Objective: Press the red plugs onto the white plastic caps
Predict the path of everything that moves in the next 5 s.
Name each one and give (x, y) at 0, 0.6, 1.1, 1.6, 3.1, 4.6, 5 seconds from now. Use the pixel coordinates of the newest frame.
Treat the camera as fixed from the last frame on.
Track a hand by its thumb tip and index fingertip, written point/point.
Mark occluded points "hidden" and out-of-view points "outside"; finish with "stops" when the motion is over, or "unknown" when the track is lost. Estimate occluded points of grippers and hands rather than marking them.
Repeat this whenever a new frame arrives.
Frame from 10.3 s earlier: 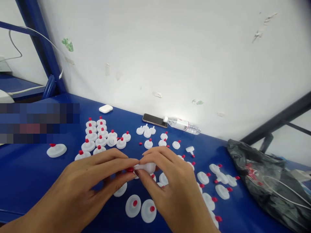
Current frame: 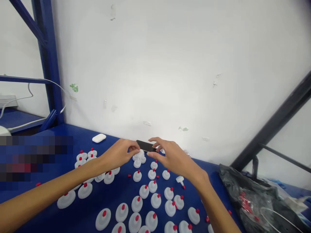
white plastic cap: (136, 156) (161, 150) (166, 157) (159, 165) (145, 172) (149, 173) (172, 156)
red plug: (130, 175) hidden hidden hidden hidden (145, 171) (167, 156)
left hand: (142, 153)/(138, 151) (142, 174)/(139, 171) (131, 182)/(129, 176) (138, 172)/(139, 167) unknown
right hand: (149, 153)/(147, 143) (157, 149)/(154, 150) (162, 153)/(160, 156) (153, 162)/(153, 162) (142, 175)/(141, 166) (148, 172)/(141, 166) (168, 155)/(166, 156)

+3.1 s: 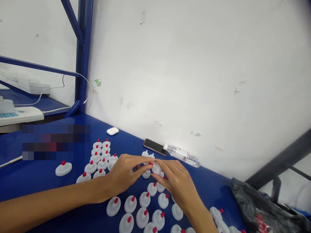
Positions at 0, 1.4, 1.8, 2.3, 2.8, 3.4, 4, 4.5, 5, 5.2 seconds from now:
white plastic cap: (156, 168) (159, 170) (182, 158) (174, 166) (172, 169) (171, 169) stops
red plug: hidden (153, 169) (177, 157) (172, 163) (170, 166) (170, 166) hidden hidden hidden hidden
right hand: (153, 171)/(152, 161) (158, 169)/(152, 162) (178, 157)/(175, 158) (172, 164)/(171, 164) (171, 165)/(171, 166) (171, 165)/(170, 167) (167, 162)/(163, 163) (162, 167)/(157, 168) (166, 163)/(160, 158) (168, 163)/(161, 158)

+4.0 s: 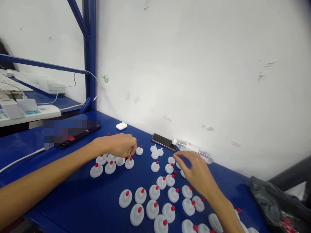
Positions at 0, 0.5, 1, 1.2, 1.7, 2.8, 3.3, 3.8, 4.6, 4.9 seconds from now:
white plastic cap: (155, 155) (155, 155) (155, 155) (155, 155) (156, 156) (172, 160) (171, 160) (180, 156) (195, 163) (195, 171)
red plug: hidden hidden (148, 147) (149, 150) hidden (166, 158) (169, 156) (172, 153) (194, 160) hidden
left hand: (133, 160)/(131, 155) (141, 154)/(138, 150) (147, 153)/(147, 148) (148, 155)/(148, 150) (158, 159)/(158, 152) (167, 162)/(163, 159) (166, 163)/(162, 159) (167, 160)/(163, 156) (156, 160)/(158, 152) (154, 161)/(157, 152)
right hand: (176, 156)/(172, 158) (171, 161)/(166, 162) (175, 158)/(169, 153) (178, 157)/(169, 152) (181, 154)/(173, 150) (168, 161)/(163, 150) (170, 162)/(163, 151) (176, 157)/(171, 151) (188, 160)/(192, 161) (184, 160)/(186, 159)

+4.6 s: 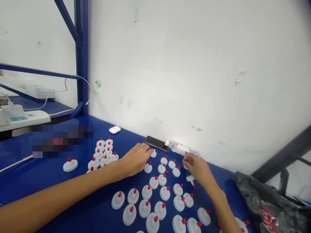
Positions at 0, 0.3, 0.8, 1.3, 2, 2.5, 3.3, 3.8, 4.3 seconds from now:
white plastic cap: (187, 162) (186, 170) stops
red plug: (185, 159) hidden hidden hidden hidden hidden (189, 166) stops
white plastic cap: hidden hidden (150, 155) (155, 157) (160, 164) (162, 168) (196, 155) (193, 171) hidden
red plug: (167, 172) (167, 172) (168, 170) (163, 155) (163, 168) (163, 171) hidden hidden hidden
left hand: (150, 162)/(151, 154) (148, 163)/(150, 154) (150, 163)/(150, 156) (155, 163)/(155, 154) (159, 164)/(162, 157) (160, 167)/(167, 160) (155, 173)/(161, 159) (156, 171)/(159, 161) (158, 173)/(161, 162)
right hand: (180, 160)/(183, 161) (176, 160)/(177, 159) (169, 168)/(169, 171) (163, 154)/(161, 156) (160, 170)/(156, 149) (156, 174)/(154, 169) (193, 148)/(192, 154) (191, 164)/(197, 168) (179, 191)/(185, 192)

